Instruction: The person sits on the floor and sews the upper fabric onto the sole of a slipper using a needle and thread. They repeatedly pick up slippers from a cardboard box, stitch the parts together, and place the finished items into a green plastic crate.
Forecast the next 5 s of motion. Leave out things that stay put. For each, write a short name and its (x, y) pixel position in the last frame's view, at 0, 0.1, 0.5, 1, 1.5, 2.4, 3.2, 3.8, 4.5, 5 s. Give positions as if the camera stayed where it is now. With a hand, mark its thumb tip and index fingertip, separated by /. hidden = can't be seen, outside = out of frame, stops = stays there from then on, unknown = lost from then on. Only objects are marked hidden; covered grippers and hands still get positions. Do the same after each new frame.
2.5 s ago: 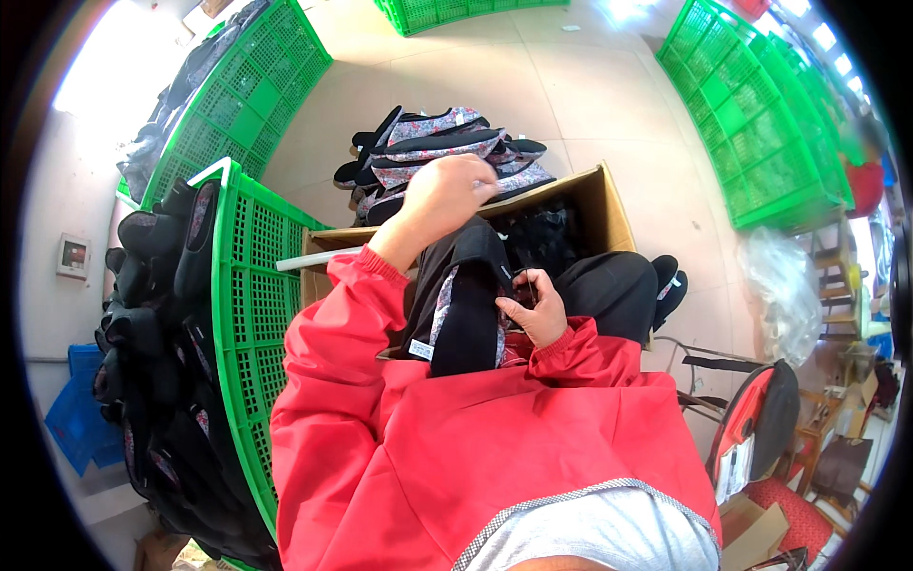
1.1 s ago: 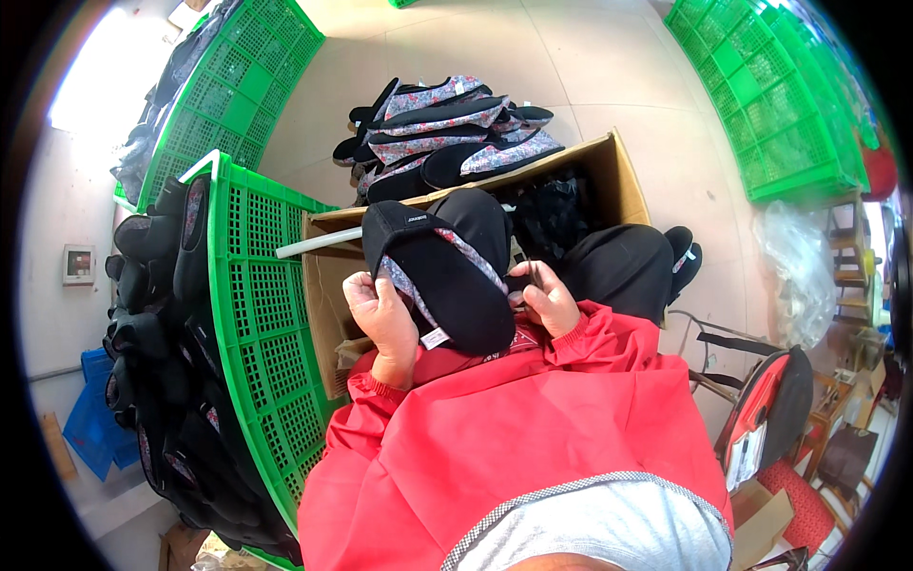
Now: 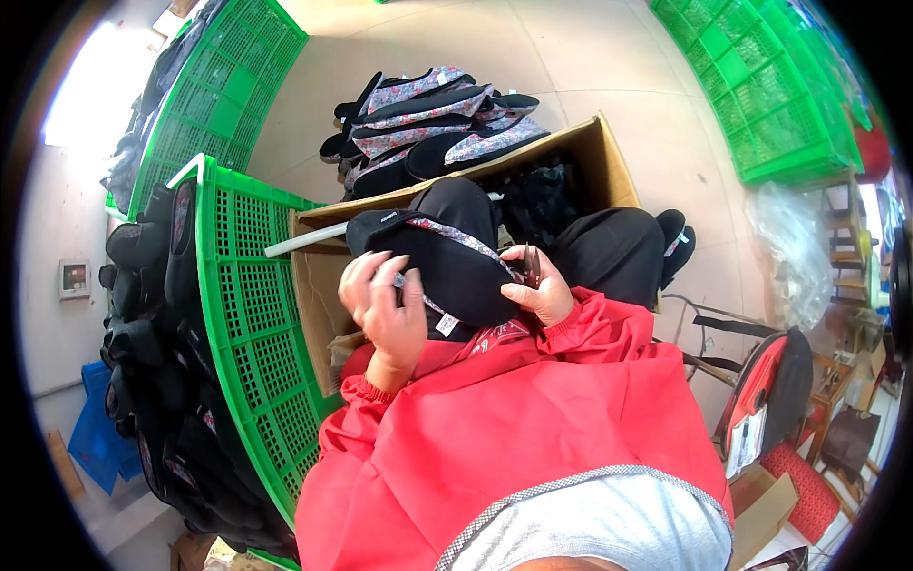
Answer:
black slipper with floral lining: (439, 267) (441, 270) (442, 279) (444, 280) (444, 277) (452, 250) (452, 265) (455, 275) (451, 281) (452, 281)
small thread snips: (532, 267) (531, 270) (529, 278) (528, 272) (530, 270) (554, 236) (540, 267) (537, 274) (534, 259) (532, 268)
left hand: (408, 271)/(398, 255) (440, 269)/(439, 259) (477, 272)/(478, 263) (489, 248)/(485, 246) (473, 234)/(468, 235) (439, 259)/(462, 233) (490, 263)/(505, 250) (501, 272)/(509, 265) (510, 255)/(502, 251) (518, 253)/(514, 248)
right hand: (504, 290)/(504, 257) (503, 295)/(504, 259) (503, 306)/(502, 266) (505, 295)/(502, 261) (510, 287)/(505, 262) (543, 239)/(527, 232) (512, 291)/(514, 267) (512, 295)/(512, 270) (544, 264)/(534, 245) (532, 285)/(525, 271)

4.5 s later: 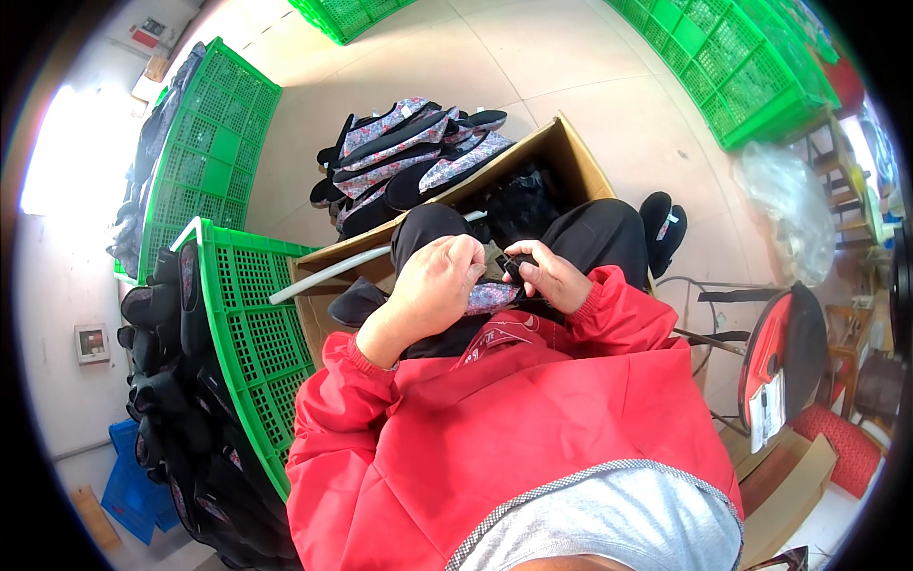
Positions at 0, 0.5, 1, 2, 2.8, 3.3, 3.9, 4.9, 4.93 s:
black slipper with floral lining: (428, 300) (429, 299) (428, 299) (462, 276) (535, 212) (500, 262) (448, 297) (443, 287) (443, 288)
small thread snips: (511, 267) (507, 275) (506, 277) (531, 279) (609, 237) hidden hidden (459, 238) (458, 238)
left hand: (479, 267)/(471, 264) (486, 263)/(483, 260) (487, 266)/(482, 260) (420, 222)/(422, 214) (541, 231)/(543, 222) (483, 250)/(493, 267) (424, 277)/(416, 289) (453, 308)/(435, 316) (450, 308)/(433, 314)
right hand: (518, 270)/(509, 253) (509, 292)/(502, 279) (508, 293)/(500, 280) (507, 292)/(505, 277) (584, 241)/(586, 223) (513, 285)/(518, 261) (444, 293)/(452, 277) (432, 259)/(440, 254) (431, 259)/(441, 255)

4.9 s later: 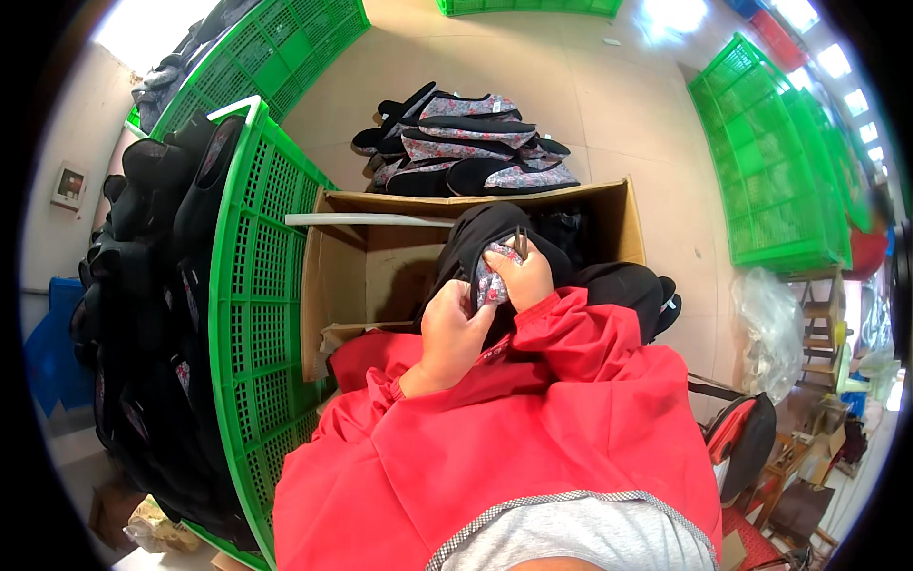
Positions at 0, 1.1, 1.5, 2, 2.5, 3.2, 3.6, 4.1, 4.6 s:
black slipper with floral lining: (489, 283) (495, 279) (493, 279) (497, 271) (494, 252) (473, 292) (465, 296) (467, 288) (510, 273)
small thread snips: (521, 244) (525, 257) (517, 254) (520, 253) (499, 253) (516, 278) (536, 276) (550, 293) (602, 248)
left hand: (491, 304)/(472, 304) (458, 273)/(470, 256) (473, 275)/(477, 253) (483, 266)/(487, 247) (457, 224)/(455, 212) (403, 221)/(434, 203) (412, 228)/(414, 194) (384, 218)/(392, 207) (458, 256)/(449, 223)
right hand: (488, 252)/(496, 252) (505, 266)/(516, 256) (503, 265)/(506, 250) (504, 267)/(513, 255) (486, 267)/(497, 260) (489, 303)/(484, 274) (510, 280)/(509, 274) (528, 291)/(521, 280) (583, 251)/(576, 245)

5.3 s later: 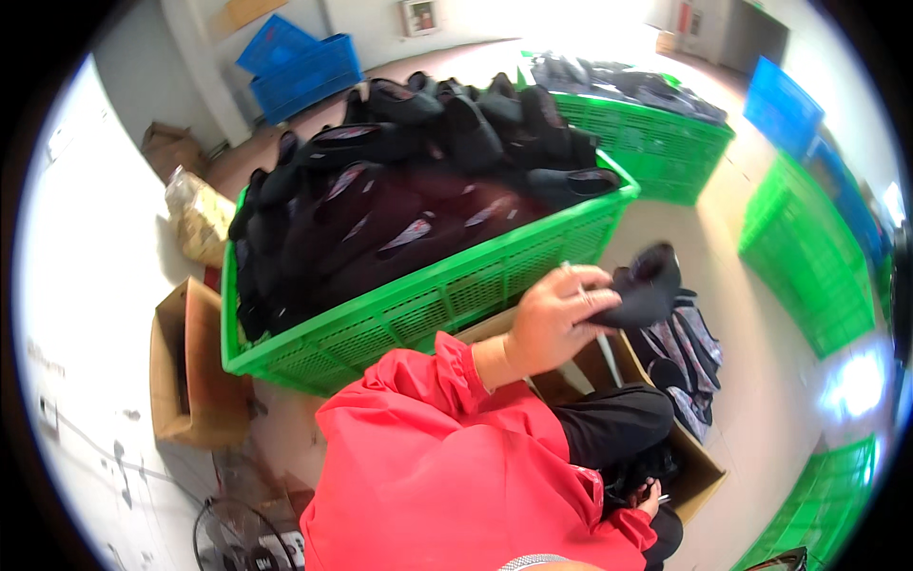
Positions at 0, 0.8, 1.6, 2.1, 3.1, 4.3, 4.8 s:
black slipper with floral lining: (635, 293) (234, 289) (248, 256) stops
small thread snips: (656, 498) (639, 484) (632, 491) (630, 494) (630, 490) (641, 489) (642, 489)
black slipper with floral lining: (357, 143) (357, 143) (357, 143) (343, 148) (293, 158) stops
left hand: (604, 331)/(613, 299) (233, 295)/(225, 285) (273, 268)/(269, 264) (387, 130)/(375, 123) (317, 192)/(299, 172) (350, 154)/(348, 153) (369, 165)/(364, 162)
right hand: (658, 483)/(659, 479) (648, 474)/(649, 470) (642, 481)/(645, 478) (640, 484)/(642, 480) stops

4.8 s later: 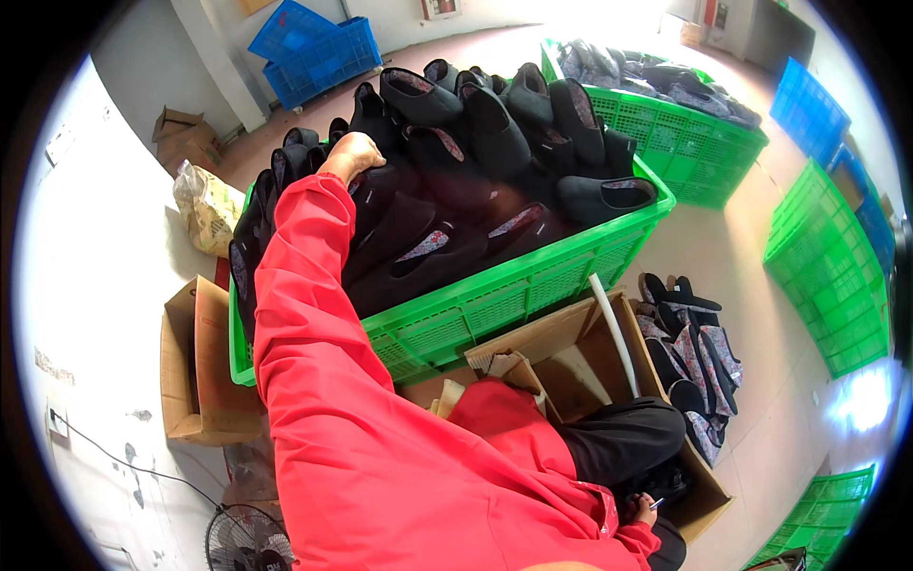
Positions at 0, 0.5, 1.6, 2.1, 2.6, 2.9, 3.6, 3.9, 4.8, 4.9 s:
inside-out floral slipper: (698, 423) (698, 423) (702, 428) (698, 428) (653, 474) (614, 466) stops
left hand: (380, 165)/(374, 162) (379, 146)/(374, 151) (688, 408)/(678, 398) (684, 411)/(682, 409) (608, 436)/(641, 418) (543, 438)/(586, 416) (633, 488)/(646, 492) (631, 486)/(641, 487) (622, 493)/(629, 492) (621, 494)/(627, 493)
right hand: (643, 496)/(645, 493) (642, 495)/(644, 492) (631, 494)/(632, 492) (632, 492)/(633, 490) (662, 503)/(665, 491) (635, 495)/(642, 482) stops

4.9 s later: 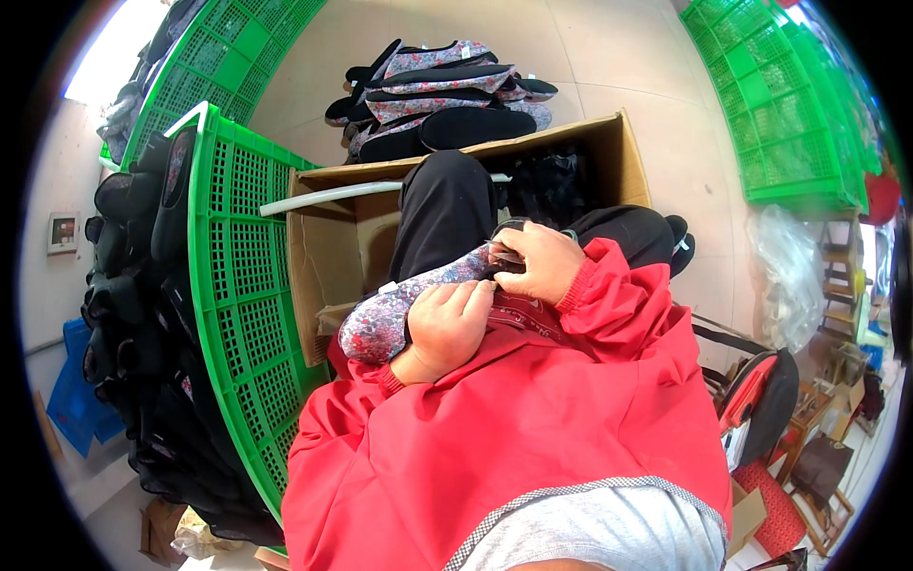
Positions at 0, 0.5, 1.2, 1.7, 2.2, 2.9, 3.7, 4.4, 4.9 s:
small thread snips: (506, 257) (528, 251) (547, 278) (533, 286) (534, 284) (545, 269) stops
inside-out floral slipper: (425, 300) (424, 294) (426, 293) (427, 293) (427, 294) (437, 293) (455, 301) (459, 299) (467, 307)
left hand: (487, 293)/(488, 288) (488, 285)/(487, 280) (490, 286)/(488, 279) (492, 285)/(488, 278) (494, 287)/(490, 277) (484, 304)/(480, 303) (516, 207)/(532, 191) (498, 250)/(492, 255) (506, 253)/(499, 258)
right hand: (504, 274)/(503, 255) (511, 263)/(512, 257) (549, 248)/(534, 258) (530, 281)/(532, 280) (530, 270)/(532, 271) (546, 263)/(546, 258) (518, 293)/(533, 268) (521, 291)/(530, 267) (545, 277)/(529, 275)

